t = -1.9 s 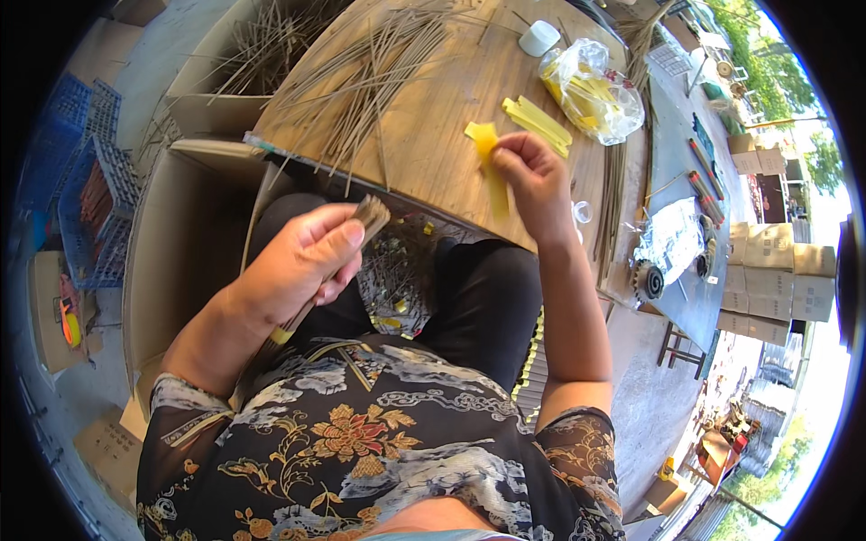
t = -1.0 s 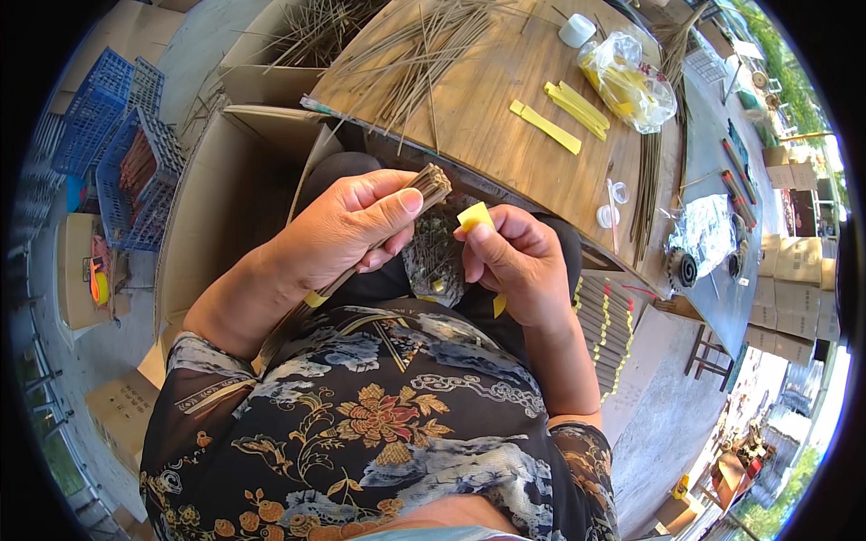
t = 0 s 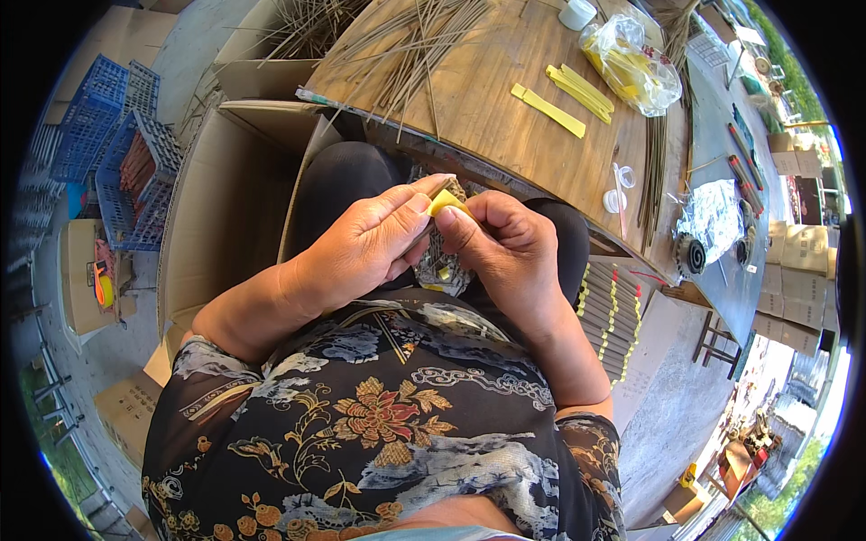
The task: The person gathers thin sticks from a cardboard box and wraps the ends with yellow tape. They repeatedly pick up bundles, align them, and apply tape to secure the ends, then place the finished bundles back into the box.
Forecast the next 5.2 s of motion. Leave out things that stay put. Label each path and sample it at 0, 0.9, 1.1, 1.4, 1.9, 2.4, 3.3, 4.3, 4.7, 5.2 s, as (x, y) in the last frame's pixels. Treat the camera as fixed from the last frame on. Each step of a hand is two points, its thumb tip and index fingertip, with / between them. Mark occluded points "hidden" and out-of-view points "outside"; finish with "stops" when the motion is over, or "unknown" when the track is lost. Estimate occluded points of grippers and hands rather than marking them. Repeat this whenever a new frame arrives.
bundle of thin brown sticks: (372, 266) (356, 272) (357, 274) (361, 279) (366, 280) (365, 282) (366, 275) (403, 249) stops
yellow paper strip: (447, 204) (454, 181) (453, 185) (453, 188) (451, 193) (448, 193) (450, 190) (451, 198) (455, 199) (453, 205)
left hand: (424, 198)/(450, 189) (431, 171)/(449, 214) (433, 176)/(457, 210) (437, 184)/(463, 197) (430, 192)/(454, 190) (436, 191)/(458, 200) (432, 184)/(457, 201) (422, 196)/(447, 187) (431, 190)/(457, 204) (433, 187)/(460, 211)
right hand: (444, 217)/(452, 235) (454, 191)/(456, 208) (455, 194)/(456, 210) (452, 199)/(457, 216) (447, 206)/(456, 223) (446, 206)/(456, 226) (447, 201)/(457, 219) (443, 207)/(453, 224) (447, 212)/(455, 227) (456, 220)/(464, 235)

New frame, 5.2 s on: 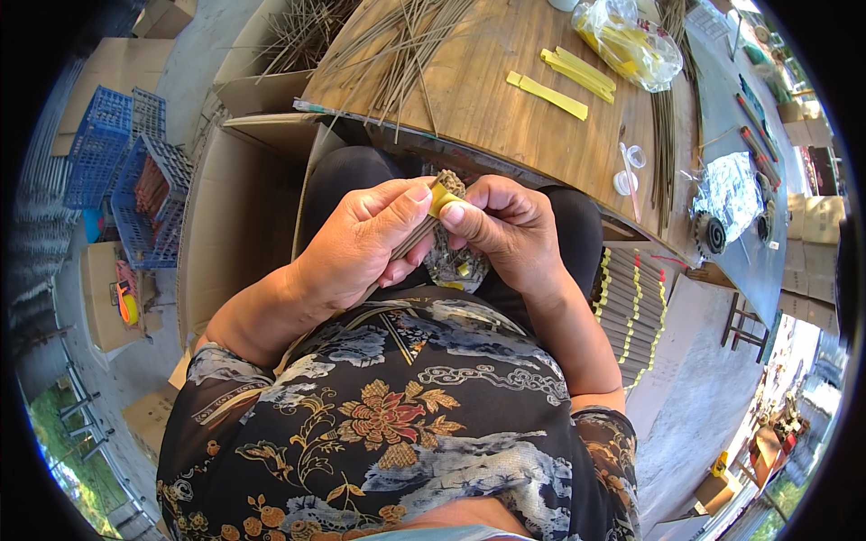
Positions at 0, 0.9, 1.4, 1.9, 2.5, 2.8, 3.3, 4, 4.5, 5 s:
bundle of thin brown sticks: (401, 250) (460, 210) (483, 253) (478, 241) (475, 228) (469, 216) (478, 227) (497, 267) (458, 301) (435, 300)
yellow paper strip: (444, 200) (436, 168) (463, 220) (468, 215) (477, 243) (477, 227) (448, 197) (469, 258) (483, 247) (492, 292)
left hand: (420, 184)/(454, 205) (451, 226)/(466, 182) (471, 253)/(474, 188) (465, 241)/(447, 186) (461, 232)/(452, 184) (461, 224)/(442, 170) (470, 237)/(449, 169) (490, 269)/(475, 207) (484, 271)/(487, 220) (464, 260)/(495, 231)
right hand: (447, 215)/(459, 229) (466, 234)/(454, 218) (478, 280)/(475, 258) (474, 268)/(477, 211) (470, 270)/(496, 264) (476, 238)/(511, 225) (478, 253)/(474, 237) (494, 289)/(484, 264) (495, 292)/(490, 265) (498, 294)/(491, 274)

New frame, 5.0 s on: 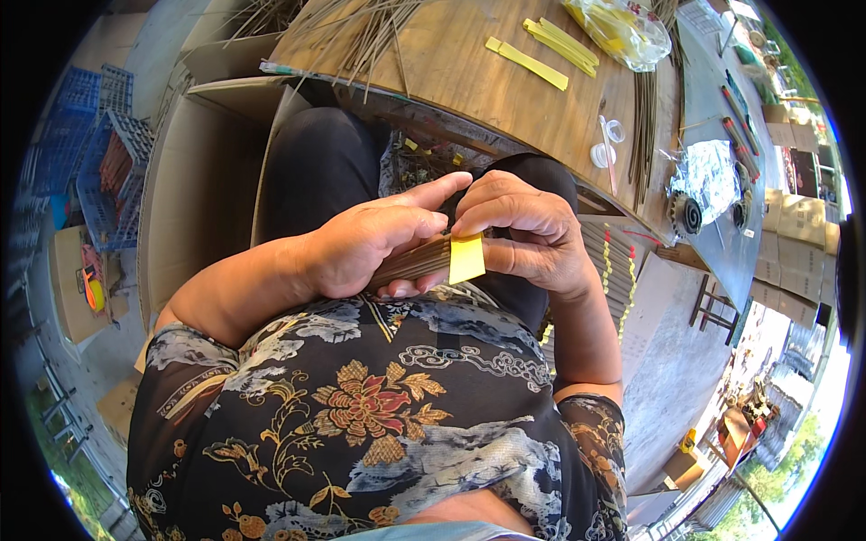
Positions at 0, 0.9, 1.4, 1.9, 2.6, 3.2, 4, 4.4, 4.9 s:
bundle of thin brown sticks: (403, 265) (417, 266) (454, 161) (415, 231) (411, 262) (502, 249) (548, 180) (517, 176) (486, 180)
yellow paper strip: (465, 257) (471, 269) (443, 171) (450, 191) (464, 218) (531, 223) (596, 110) (567, 73) (537, 46)
pale pink glue spatula: (609, 154) (609, 154) (609, 154) (609, 154) (609, 154) (609, 154) (641, 135) (567, 124) (529, 91)
left hand: (435, 223)/(468, 194) (473, 231)/(487, 210) (441, 180)/(444, 157) (429, 187)/(452, 177) (446, 201)/(485, 197) (546, 218)/(534, 250) (592, 74)/(612, 103) (517, 38)/(570, 12) (507, 17)/(556, 39)
right hand: (472, 259)/(465, 237) (503, 290)/(473, 254) (450, 204)/(459, 199) (451, 220)/(471, 212) (458, 263)/(484, 189) (496, 275)/(542, 196) (636, 173)/(627, 170) (590, 203)/(580, 186) (548, 176)/(578, 139)

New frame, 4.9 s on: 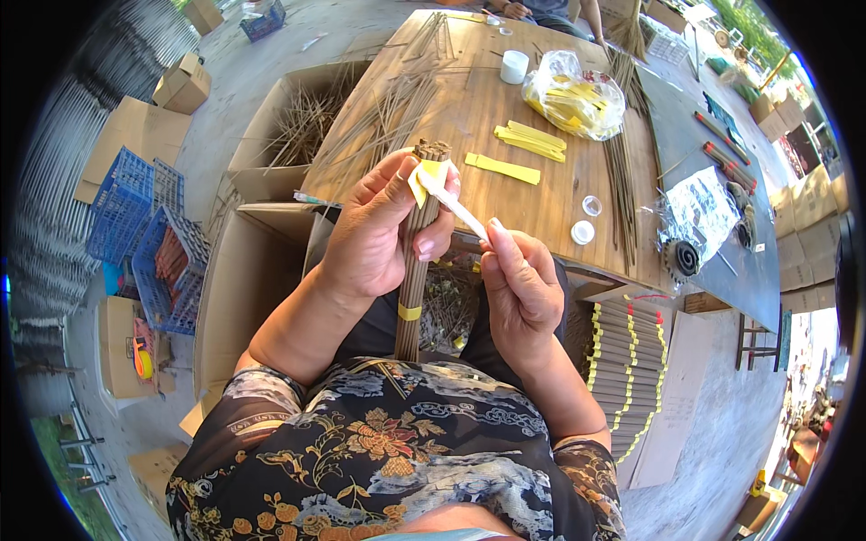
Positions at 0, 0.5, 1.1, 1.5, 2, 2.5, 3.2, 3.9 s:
bundle of thin brown sticks: (413, 273) (410, 272) (423, 256) (457, 238) (451, 263) (446, 298) (434, 285) (417, 238)
yellow paper strip: (428, 179) (424, 178) (430, 159) (488, 174) (504, 195) (490, 234) (470, 213) (423, 130)
pale pink glue spatula: (455, 204) (440, 207) (588, 193) (580, 226) stops
left hand: (403, 168)/(441, 168) (399, 177)/(431, 159) (397, 151)/(445, 158) (465, 167)/(483, 142) (483, 190)/(502, 171) (463, 221)/(493, 237) (441, 180)/(504, 204) (390, 116)/(455, 123)
right hand: (483, 263)/(490, 229) (472, 257)/(480, 222) (587, 237)/(580, 230) (581, 238)/(572, 258) (577, 247)/(615, 213) (467, 256)/(478, 189) (490, 232)/(470, 184) (456, 248)/(423, 188)

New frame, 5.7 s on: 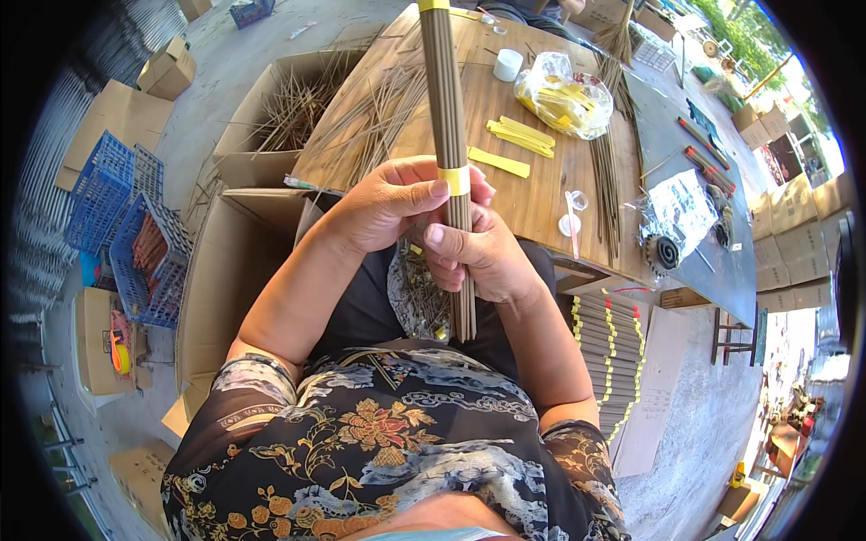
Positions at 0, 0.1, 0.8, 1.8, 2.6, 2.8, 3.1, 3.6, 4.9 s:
bundle of thin brown sticks: (452, 160) (449, 160) (435, 97) (408, 181) (398, 199) (400, 199) (397, 202) (401, 216) (405, 202)
yellow paper strip: (433, 4) (425, 5) hidden (467, 291) (450, 339) (452, 328) (447, 336) (448, 332) (442, 308)
left hand: (425, 141)/(472, 158) (443, 176)/(474, 187) (439, 160)/(438, 145) (379, 72)/(396, 57) (376, 52)/(397, 59) (372, 51)/(401, 57) (369, 55)/(417, 46) (358, 41)/(414, 22) (380, 40)/(407, 26)
right hand: (430, 230)/(443, 240) (432, 233)/(448, 251) (463, 225)/(453, 201) (414, 241)/(425, 207) (382, 234)/(402, 241) (382, 238)/(401, 240) (386, 259)/(404, 257) (427, 239)/(390, 247) (396, 244)/(410, 245)

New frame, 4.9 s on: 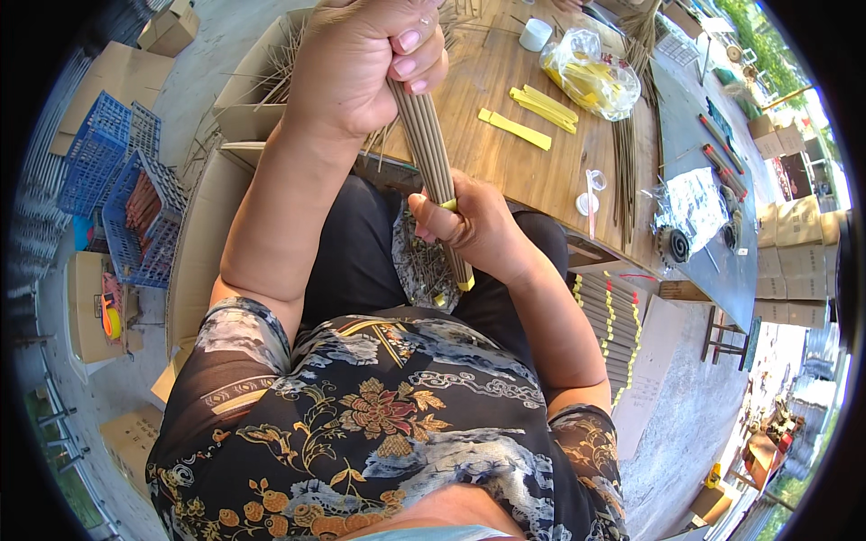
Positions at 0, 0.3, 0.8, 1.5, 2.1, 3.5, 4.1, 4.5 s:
bundle of thin brown sticks: (433, 162) (437, 140) (431, 134) (441, 153) (448, 137) (484, 119) (462, 210) (362, 302)
yellow paper strip: (465, 283) (465, 266) (465, 244) (459, 258) (463, 242) hidden hidden hidden
left hand: outside outside outside outside (491, 31)/(479, 11) (534, 120)/(526, 58) (482, 226)/(490, 202) (437, 226)/(451, 253)
right hand: (414, 207)/(428, 209) (425, 183)/(445, 180) (428, 211)/(460, 139) (420, 195)/(433, 202) (409, 162)/(430, 140) (412, 174)/(431, 117) (465, 190)/(478, 182) (442, 206)/(441, 219)

